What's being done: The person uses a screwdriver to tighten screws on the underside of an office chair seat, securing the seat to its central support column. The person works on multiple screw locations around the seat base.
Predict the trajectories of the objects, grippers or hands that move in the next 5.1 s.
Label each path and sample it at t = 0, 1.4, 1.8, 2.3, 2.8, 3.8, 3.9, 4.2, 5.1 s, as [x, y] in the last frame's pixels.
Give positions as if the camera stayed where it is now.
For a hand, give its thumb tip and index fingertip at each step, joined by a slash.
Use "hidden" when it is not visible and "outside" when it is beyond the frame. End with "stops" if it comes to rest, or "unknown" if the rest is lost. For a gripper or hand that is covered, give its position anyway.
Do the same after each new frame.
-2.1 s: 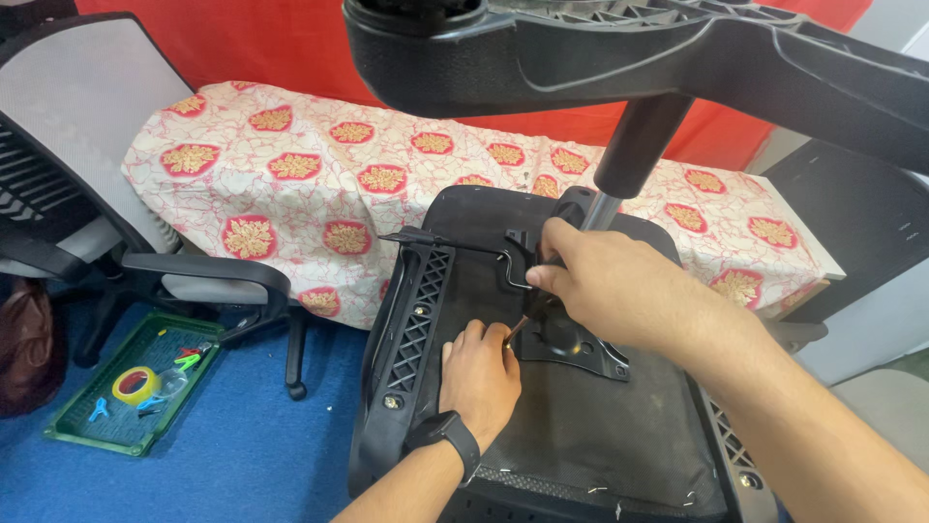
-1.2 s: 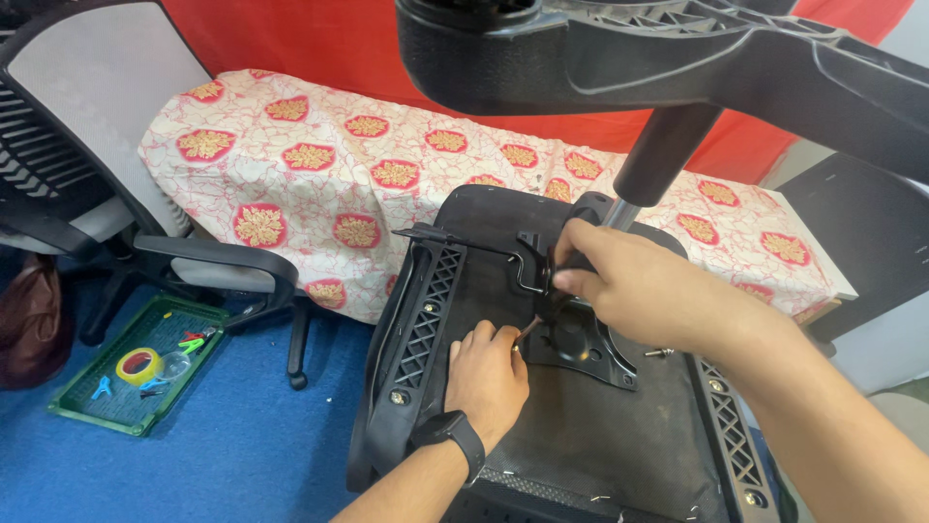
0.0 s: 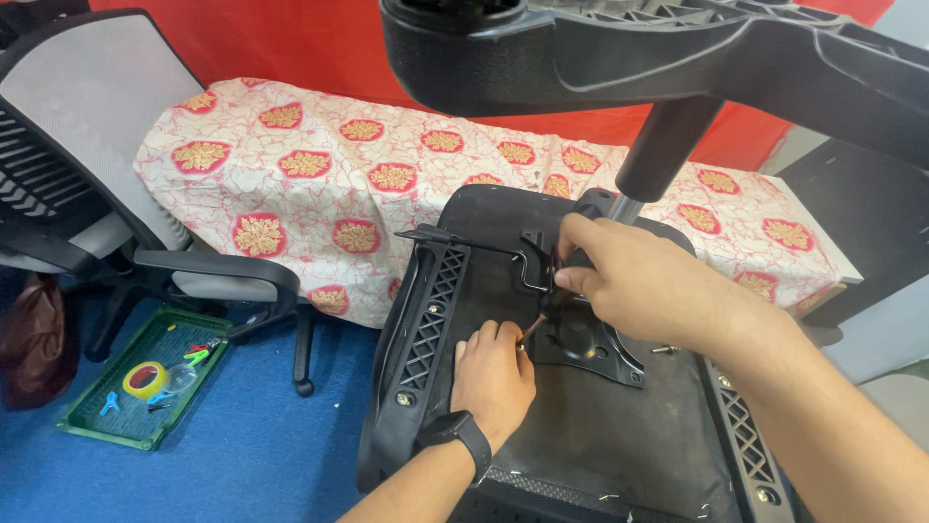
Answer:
black-handled screwdriver: [559, 293] [567, 297] [562, 296] [565, 295] [559, 295] [551, 296] [546, 297] [540, 296] [552, 280]
right hand: [565, 282]/[576, 263] [575, 308]/[550, 279] [569, 280]/[575, 262] [582, 311]/[538, 268] [557, 291]/[576, 237] [548, 268]/[600, 240] [554, 275]/[572, 262] [546, 273]/[575, 244] [537, 284]/[576, 224]

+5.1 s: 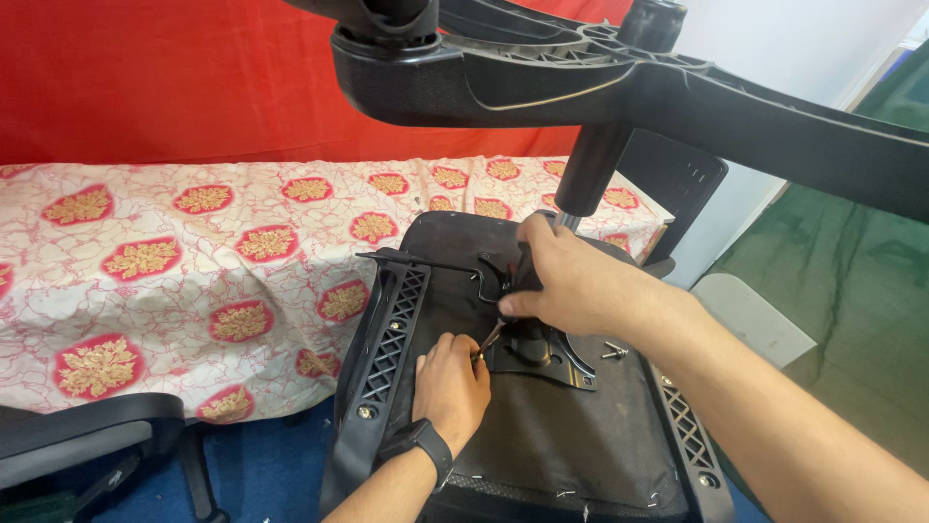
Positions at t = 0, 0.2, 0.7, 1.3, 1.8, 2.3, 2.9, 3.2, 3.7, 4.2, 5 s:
black-handled screwdriver: [515, 295] [508, 301] [514, 295] [502, 302] [508, 302] [562, 273] [599, 460] [600, 463] [612, 455] [677, 415] [777, 390]
small metal screw: [478, 356] [478, 356] [478, 356] [478, 356] [475, 359] [477, 355] [480, 349] [481, 346] [460, 307] [481, 301] [481, 301]
left hand: [479, 360]/[474, 356] [480, 360]/[474, 359] [479, 359]/[475, 353] [480, 358]/[474, 355] [482, 362]/[472, 356] [482, 361]/[471, 351] [488, 367]/[464, 364] [489, 349]/[467, 353] [446, 320]/[446, 314] [423, 385]/[410, 341] [606, 457]/[557, 412]
right hand: [505, 302]/[520, 239] [514, 304]/[494, 282] [505, 296]/[521, 236] [509, 301]/[487, 285] [507, 308]/[499, 246] [580, 262]/[593, 258] [644, 479]/[636, 483] [639, 478]/[634, 485] [654, 469]/[650, 470] [732, 398]/[713, 393] [791, 360]/[797, 351]

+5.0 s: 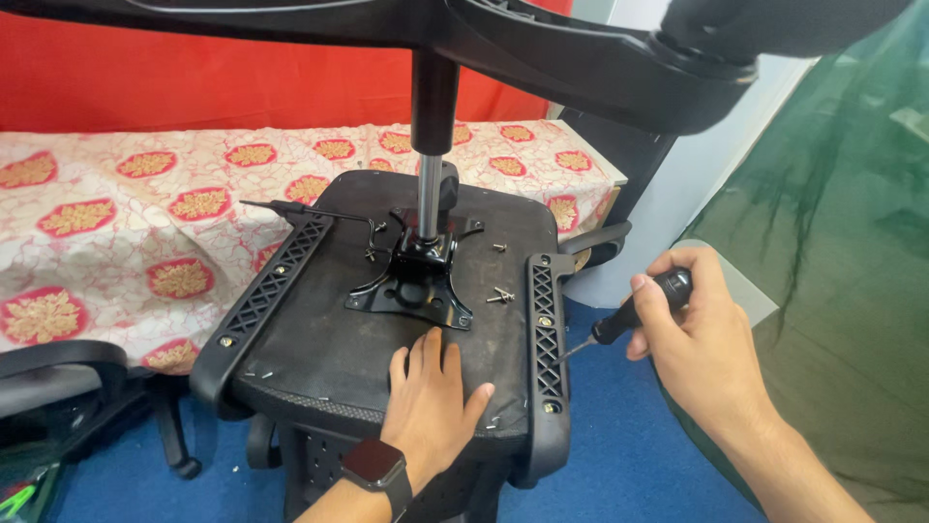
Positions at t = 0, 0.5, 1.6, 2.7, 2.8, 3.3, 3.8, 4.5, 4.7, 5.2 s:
black-handled screwdriver: [627, 315] [627, 343] [567, 386] [550, 388] [546, 390] [532, 398] [457, 420] [357, 411] [356, 403] [304, 416]
black office chair seat with column and star base: [421, 261] [445, 254] [437, 264] [460, 275] [457, 274] [454, 275] [431, 279] [408, 284] stops
left hand: [488, 387]/[449, 346] [474, 374]/[453, 333] [511, 461]/[498, 388] [523, 468]/[501, 399] [519, 471]/[497, 402] [512, 481]/[491, 411] [460, 505]/[454, 419] [381, 505]/[396, 423] [374, 499]/[392, 404] [352, 495]/[379, 411]
right hand: [637, 284]/[653, 278] [631, 314]/[650, 298] [561, 369]/[582, 345] [539, 385]/[553, 352] [538, 386]/[554, 359] [550, 412]/[528, 378] [464, 417]/[466, 380] [367, 412]/[356, 381] [379, 422]/[344, 371] [317, 430]/[287, 410]

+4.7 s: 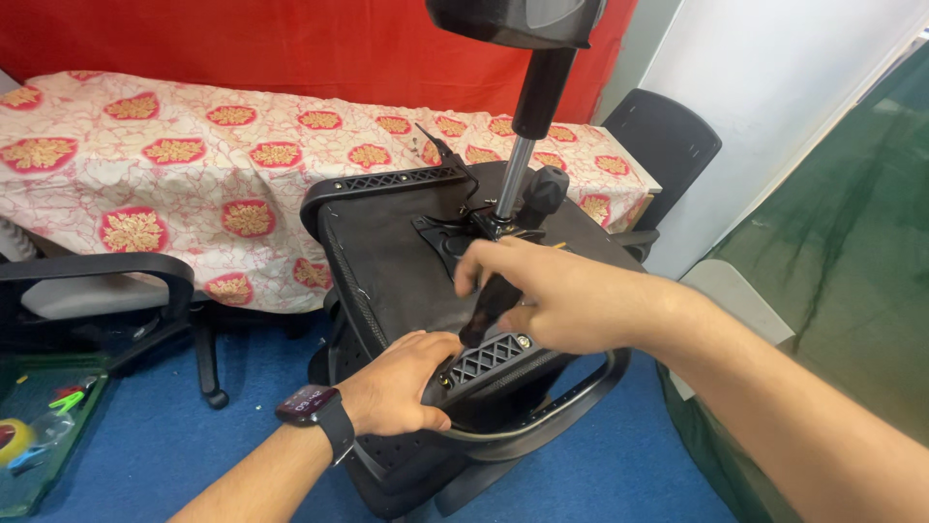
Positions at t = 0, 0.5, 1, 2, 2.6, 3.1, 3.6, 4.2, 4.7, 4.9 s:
black-handled screwdriver: [480, 320] [450, 320] [444, 313] [413, 304] [351, 275] [359, 264] [349, 249] [327, 222] [332, 226] [341, 252]
black office chair seat with column and star base: [491, 241] [494, 241] [494, 241] [495, 248] [488, 250] [506, 255] [499, 253] [490, 249] stops
left hand: [448, 427]/[464, 350] [428, 423]/[451, 355] [418, 418]/[430, 352] [391, 413]/[407, 359] [343, 372]/[371, 330] [331, 340]/[351, 312] [323, 325]/[347, 303] [343, 317]/[345, 301] [352, 323]/[343, 304] [349, 338]/[334, 307]
right hand: [502, 335]/[469, 294] [461, 331]/[436, 314] [446, 324]/[411, 274] [419, 314]/[390, 274] [349, 283]/[342, 232] [356, 260]/[397, 223] [350, 228]/[391, 205] [336, 228]/[318, 215] [321, 228]/[316, 177] [351, 236]/[377, 220]

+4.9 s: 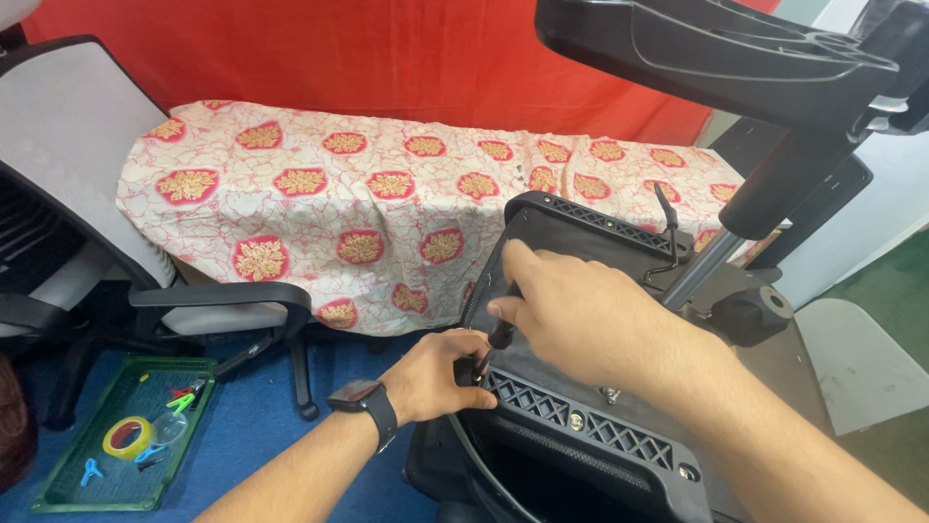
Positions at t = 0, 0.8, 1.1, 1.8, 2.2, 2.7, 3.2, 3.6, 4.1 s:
black-handled screwdriver: [502, 330] [517, 330] [523, 329] [519, 332] [514, 332] [511, 338] [520, 339] [525, 337] [515, 338]
left hand: [489, 406]/[472, 369] [500, 414]/[489, 369] [501, 416]/[488, 365] [499, 416]/[491, 363] [499, 415]/[488, 364] [501, 413]/[487, 371] [500, 412]/[493, 354] stops
right hand: [516, 315]/[540, 294] [522, 310]/[563, 289] [521, 332]/[517, 288] [521, 310]/[554, 294] [530, 310]/[566, 306] [498, 332]/[508, 302] [496, 342]/[494, 301] [512, 340]/[499, 284] [505, 331]/[555, 263]

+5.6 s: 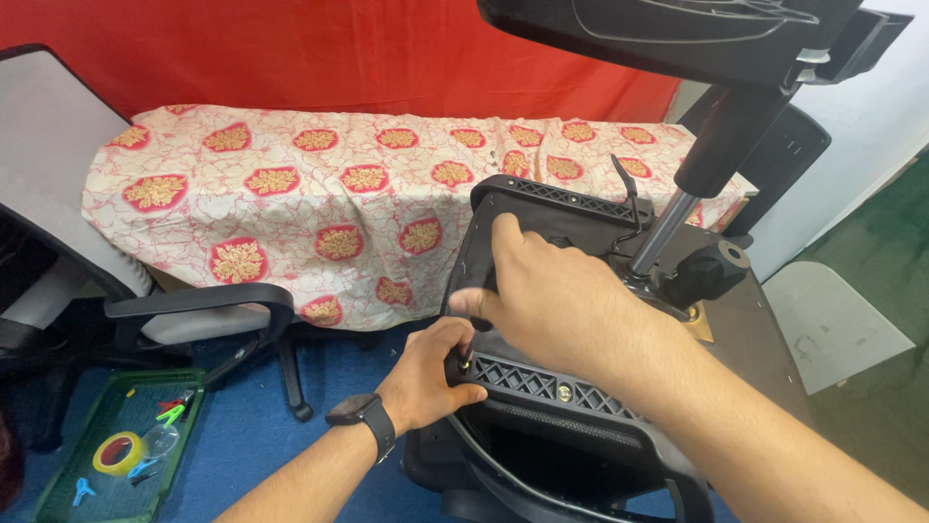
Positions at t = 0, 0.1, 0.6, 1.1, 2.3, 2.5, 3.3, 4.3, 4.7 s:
right hand: [472, 301]/[520, 266] [488, 289]/[524, 270] [484, 290]/[522, 270] [497, 288]/[528, 271] [474, 312]/[469, 276] [480, 316]/[489, 263] [463, 304]/[447, 279] [476, 310]/[476, 270] [470, 296]/[491, 272]

